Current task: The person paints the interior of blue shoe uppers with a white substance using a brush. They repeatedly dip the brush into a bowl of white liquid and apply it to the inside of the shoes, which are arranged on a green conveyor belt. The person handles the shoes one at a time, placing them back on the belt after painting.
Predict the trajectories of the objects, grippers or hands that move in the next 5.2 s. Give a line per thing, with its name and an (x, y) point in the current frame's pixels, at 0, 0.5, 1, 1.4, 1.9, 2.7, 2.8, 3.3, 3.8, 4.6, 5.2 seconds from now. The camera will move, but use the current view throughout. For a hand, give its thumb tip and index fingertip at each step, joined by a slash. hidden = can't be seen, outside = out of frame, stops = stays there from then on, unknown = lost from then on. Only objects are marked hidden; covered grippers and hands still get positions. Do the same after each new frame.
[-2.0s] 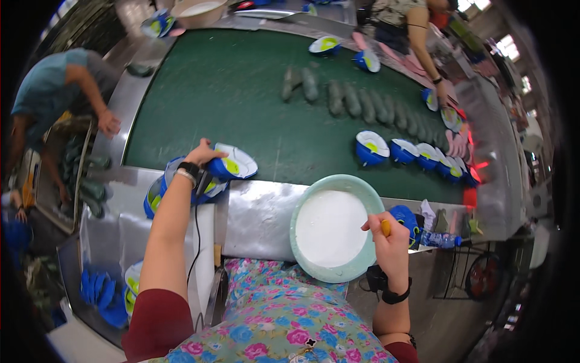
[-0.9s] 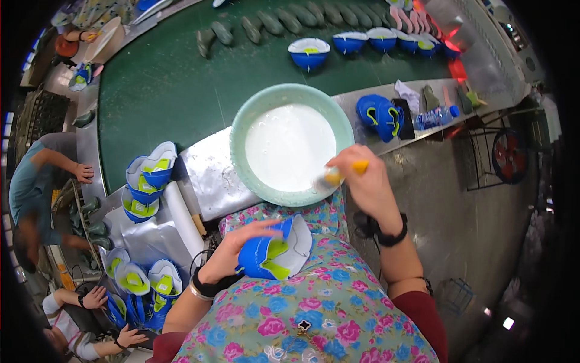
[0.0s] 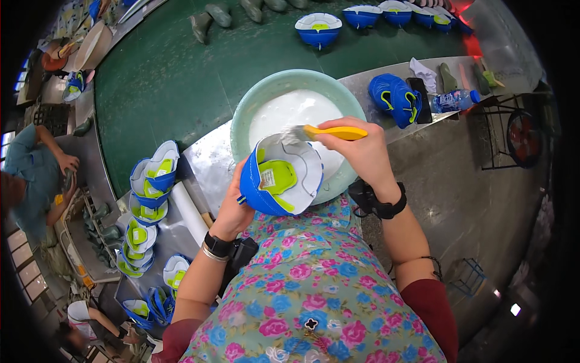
yellow-handled brush: (324, 133) (334, 180) (316, 172) (382, 149) (376, 127) (386, 118) (389, 120) (394, 132) (404, 134) (403, 153) (322, 225)
blue shoe upper: (281, 175) (269, 153) (289, 193) (285, 174) (277, 107) (298, 33) stops
blue shoe upper: (162, 165) (162, 165) (162, 165) (162, 165) (162, 165) (162, 165) (162, 165) (162, 165) (162, 165) (151, 157) (277, 156)
dark green shoe last: hidden hidden hidden (164, 46) (164, 46) (164, 46) (164, 46) (177, 40) (213, 20) stops
left hand: (261, 181)/(256, 155) (251, 165)/(238, 140) (278, 178)/(291, 172) (269, 164)/(276, 146) (244, 104)/(251, 101) (183, 101)/(181, 96) (147, 123)/(143, 123) (187, 34)/(177, 32) (188, 42)/(175, 40) (155, 165)/(157, 167) (215, 171)/(250, 152)
right hand: (320, 139)/(323, 130) (329, 178)/(334, 176) (324, 179)/(319, 164) (377, 140)/(381, 145) (376, 120)/(381, 125) (395, 112)/(394, 118) (403, 103)/(398, 116) (403, 99)/(399, 116) (415, 105)/(407, 123) (408, 120)/(398, 138) (295, 228)/(288, 206)

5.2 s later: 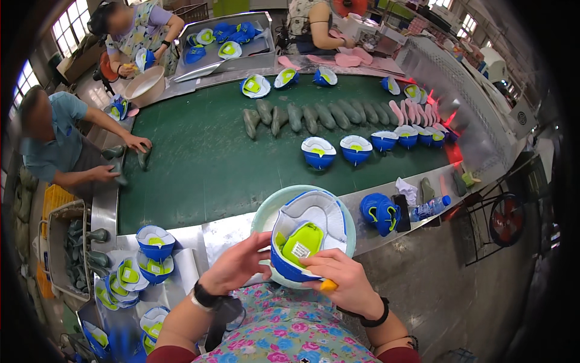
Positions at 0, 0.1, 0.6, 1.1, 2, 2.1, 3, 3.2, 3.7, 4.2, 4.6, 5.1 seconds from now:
yellow-handled brush: (328, 285) (331, 288) (350, 252) (328, 238) (346, 241) (348, 235) (366, 247) (379, 238) (378, 235) (379, 235) (305, 270) (309, 283)
blue shoe upper: (306, 236) (299, 245) (279, 317) (281, 265) (286, 247) (289, 255) (280, 214) (277, 152) (313, 147) stops
blue shoe upper: (155, 242) (155, 242) (155, 242) (155, 242) (155, 242) (155, 242) (155, 242) (155, 242) (155, 242) (152, 233) (293, 230) (277, 244)
left hand: (260, 238)/(282, 233) (272, 271)/(273, 236) (269, 318)/(280, 302) (263, 265)/(264, 249) (267, 246)/(268, 233) (271, 250)/(275, 240) (261, 206)/(268, 203) (259, 156)/(265, 152) (219, 199)/(218, 186) (140, 230)/(135, 225) (278, 213)/(279, 203) (266, 276)/(265, 236)
right hand: (307, 288)/(307, 270) (304, 297)/(300, 279) (342, 243)/(345, 246) (328, 245)/(329, 236) (343, 237)/(346, 237) (344, 235)/(345, 233) (367, 243)/(368, 245) (382, 233)/(383, 237) (386, 225)/(383, 232) (376, 219)/(372, 227) (299, 271)/(292, 251) (295, 287)/(289, 273)

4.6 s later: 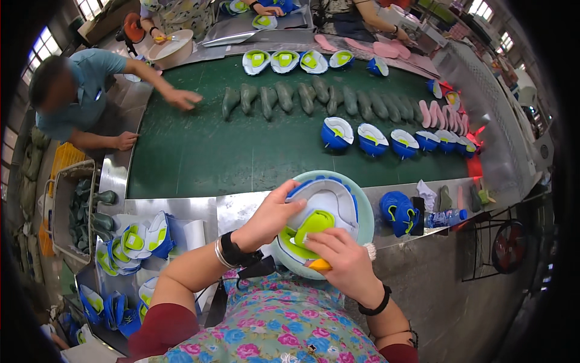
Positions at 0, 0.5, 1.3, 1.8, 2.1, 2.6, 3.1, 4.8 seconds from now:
yellow-handled brush: (322, 264) (324, 279) (334, 233) (345, 227) (337, 247) (360, 233) (347, 233) (396, 245)
blue shoe upper: (317, 221) (300, 234) (282, 278) (297, 246) (299, 229) (292, 226) (311, 267) (333, 134)
left hand: (302, 199)/(304, 188) (279, 264)/(284, 221) (259, 284)/(266, 254) (274, 248)/(277, 224) (274, 236)/(274, 206) (262, 222)/(270, 214) (299, 257)/(307, 258) (161, 250)/(153, 250)
right hand: (315, 263)/(312, 243) (309, 281)/(306, 266) (332, 234)/(335, 230) (342, 232)/(344, 224) (335, 241)/(337, 246) (360, 229)/(363, 230) (346, 237)/(348, 232) (405, 225)/(396, 236)

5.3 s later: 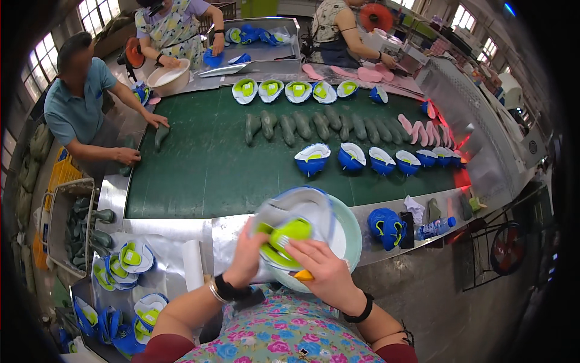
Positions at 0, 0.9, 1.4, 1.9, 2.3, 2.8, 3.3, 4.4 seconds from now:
yellow-handled brush: (306, 274) (330, 255) (324, 245) (332, 259) (344, 247) (340, 247) (367, 241) (376, 248)
blue shoe upper: (292, 231) (272, 303) (288, 263) (302, 240) (297, 239) (306, 273) (279, 154) (312, 158)
blue shoe upper: (135, 257) (135, 257) (135, 257) (135, 257) (135, 257) (135, 257) (135, 257) (143, 242)
left hand: (266, 232)/(268, 216) (253, 312)/(259, 296) (262, 270)/(263, 251) (272, 254)/(271, 228) (266, 243)/(271, 238) (287, 267)/(290, 280) (267, 165)/(266, 157) (141, 249)/(143, 248)
right hand: (296, 275)/(291, 252) (328, 250)/(333, 252) (325, 252)/(326, 240) (329, 256)/(331, 260) (343, 242)/(345, 244) (339, 245)/(341, 244) (372, 236)/(371, 239) (374, 230)/(367, 235)

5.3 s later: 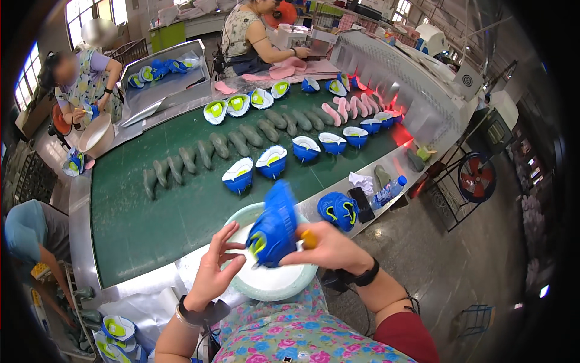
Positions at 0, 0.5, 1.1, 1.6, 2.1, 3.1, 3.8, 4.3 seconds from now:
yellow-handled brush: (308, 239) (313, 247) (283, 248) (290, 261) (302, 238) (307, 238) (316, 238) (315, 243)
blue shoe upper: (273, 227) (242, 319) (242, 285) (247, 266) (249, 263) (212, 177) (224, 179) (224, 179)
left hand: (247, 262)/(238, 225) (236, 330)/(236, 302) (229, 292)/(224, 274) (235, 279)/(224, 257) (230, 269)/(232, 263) (211, 199)/(200, 188) (137, 330)/(123, 320) (120, 336)/(105, 331)
right hand: (283, 265)/(277, 245) (298, 237)/(303, 234) (284, 253)/(284, 246) (286, 260)/(292, 260) (299, 236)/(304, 235) (309, 236)/(311, 236) (305, 231)/(302, 238) (301, 237)/(301, 245)

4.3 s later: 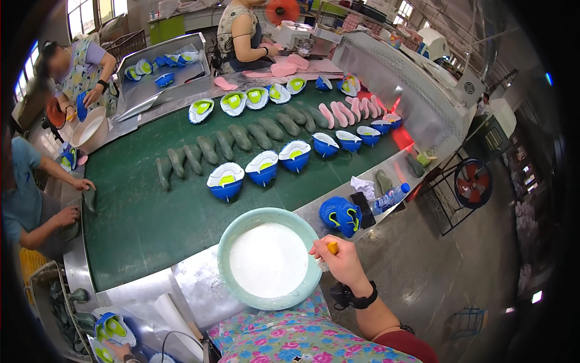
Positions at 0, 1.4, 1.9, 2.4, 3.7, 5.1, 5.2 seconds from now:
yellow-handled brush: (329, 251) (257, 312) (279, 265) (272, 261) (295, 265) (301, 252) (291, 254)
blue shoe upper: (114, 330) (211, 319) (235, 332) (251, 293) (240, 281) (193, 198) (193, 198)
blue shoe upper: hidden (116, 324) (116, 324) (116, 324) (116, 324) (109, 294) (115, 267)
left hand: (118, 341)/(103, 335) (225, 324)/(190, 292) (214, 340)/(217, 324) (231, 298)/(228, 279) (223, 281)/(233, 278) (116, 304)/(117, 302) (124, 284)/(123, 279)
right hand: (316, 245)/(315, 252) (246, 326)/(234, 313) (275, 268)/(277, 264) (274, 265)/(272, 258) (296, 263)/(298, 262) (286, 240)/(283, 244) (273, 246)/(268, 247)

